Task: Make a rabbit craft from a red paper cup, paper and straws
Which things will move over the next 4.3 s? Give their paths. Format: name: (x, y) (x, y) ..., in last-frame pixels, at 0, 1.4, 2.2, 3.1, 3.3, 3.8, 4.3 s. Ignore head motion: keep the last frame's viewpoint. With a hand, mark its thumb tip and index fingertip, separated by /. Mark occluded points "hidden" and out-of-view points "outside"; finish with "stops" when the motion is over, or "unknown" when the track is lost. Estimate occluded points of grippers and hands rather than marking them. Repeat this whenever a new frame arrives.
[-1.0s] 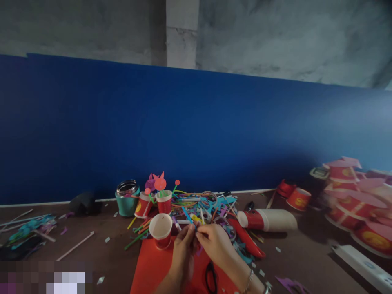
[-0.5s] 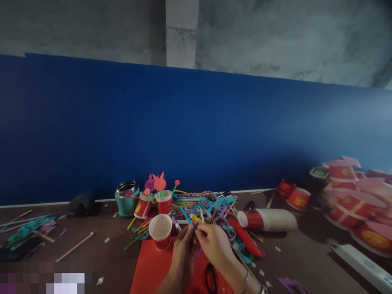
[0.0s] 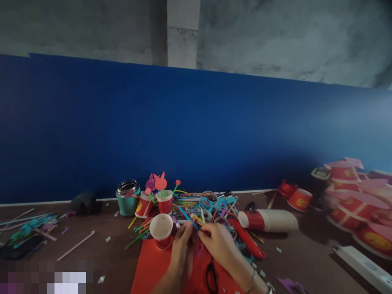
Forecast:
blue straw: (192, 223) (192, 225) (192, 224) (192, 224) (193, 224) (200, 230) (202, 229)
left hand: (194, 223)/(193, 222) (195, 224)/(197, 222) (198, 226)/(201, 225) (196, 225)/(199, 223) (195, 225)/(199, 223) (202, 228)/(202, 234) (205, 231)/(205, 239)
right hand: (201, 231)/(200, 242) (204, 231)/(201, 238) (201, 230)/(199, 242) (202, 231)/(200, 242) (201, 230)/(198, 243) (205, 220)/(203, 226) (199, 220)/(201, 228)

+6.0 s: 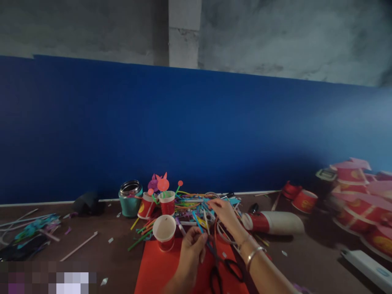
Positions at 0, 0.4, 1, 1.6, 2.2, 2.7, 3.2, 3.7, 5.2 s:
blue straw: (202, 231) (209, 239) (205, 237) (200, 233) (206, 246) (208, 246) (207, 247) (206, 246) (197, 235)
pale pink straw: hidden hidden hidden (208, 232) (208, 244) (210, 246) (209, 247) (208, 246) (199, 236)
left hand: (207, 232)/(204, 237) (211, 239)/(208, 242) (207, 231)/(209, 236) (201, 226)/(205, 235) (207, 230)/(210, 239) (208, 233)/(212, 240) (208, 233)/(211, 240) (207, 231)/(211, 239) (198, 224)/(200, 224)

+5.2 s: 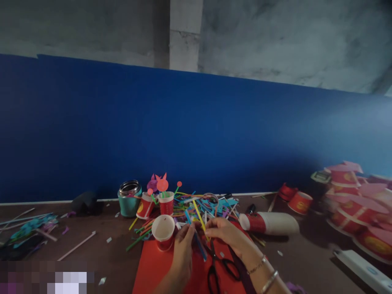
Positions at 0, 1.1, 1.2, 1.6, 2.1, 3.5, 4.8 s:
blue straw: (195, 234) (198, 235) (197, 235) (200, 239) (205, 249) stops
pale pink straw: (197, 235) (199, 236) (198, 236) (201, 239) (208, 250) stops
yellow straw: (201, 220) (200, 231) (200, 231) (209, 248) (213, 254) (213, 254) (210, 253)
left hand: (197, 223)/(199, 224) (200, 226)/(201, 225) (199, 225)/(200, 225) (203, 228)/(205, 230) (210, 235)/(216, 240) (211, 235)/(217, 240) (215, 238)/(216, 239)
right hand: (205, 233)/(206, 231) (206, 244)/(206, 240) (207, 243)/(206, 239) (216, 223)/(211, 223) (208, 227)/(205, 217) (203, 225)/(207, 227) (201, 221)/(200, 229)

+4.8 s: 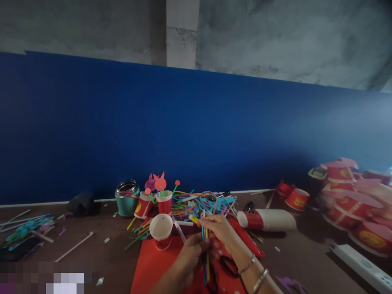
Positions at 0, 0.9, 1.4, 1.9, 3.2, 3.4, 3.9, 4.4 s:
blue straw: (204, 250) (201, 246) (196, 243) (192, 240) (190, 238) (190, 238) (188, 239) (187, 239)
pale pink straw: (206, 249) (203, 245) (197, 242) hidden hidden hidden hidden hidden
yellow straw: (208, 251) (204, 246) (199, 242) (195, 239) (192, 236) (192, 236) (190, 237) (188, 237)
small piece of tape with white backing: hidden hidden hidden (204, 215) (202, 230) stops
left hand: (212, 236)/(214, 237) (208, 229)/(210, 243) (201, 226)/(204, 238) (197, 223)/(200, 232) (200, 227)/(200, 223) (201, 229)/(201, 226) (197, 225)/(198, 222) (195, 224)/(195, 230)
right hand: (198, 220)/(198, 227) (196, 216)/(197, 227) (215, 208)/(213, 213) (205, 219)/(205, 219) (206, 232)/(203, 233) (206, 235)/(203, 233) (203, 235)/(200, 233) unknown

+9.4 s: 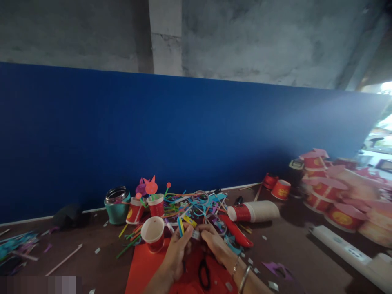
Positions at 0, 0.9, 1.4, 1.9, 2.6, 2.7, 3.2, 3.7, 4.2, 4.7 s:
blue straw: (183, 239) (180, 238) (179, 238) (181, 238) (180, 238) (181, 237) (190, 241) (194, 243) (192, 245) (195, 248)
yellow straw: (184, 238) (181, 237) (182, 236) (183, 236) (182, 236) (183, 236) (191, 241) (196, 243) (195, 245) (199, 248)
small piece of tape with white backing: (196, 234) (193, 231) (194, 224) (193, 225) (192, 226) (197, 223) (199, 215) (196, 216) (198, 213) (196, 218)
left hand: (192, 226)/(189, 231) (188, 223)/(187, 231) (194, 226)/(191, 225) (192, 225)/(190, 233) (191, 224)/(188, 228) (190, 223)/(189, 225) (196, 226)/(201, 234) (199, 231)/(205, 238) (199, 232)/(205, 240) (202, 240)/(210, 251)

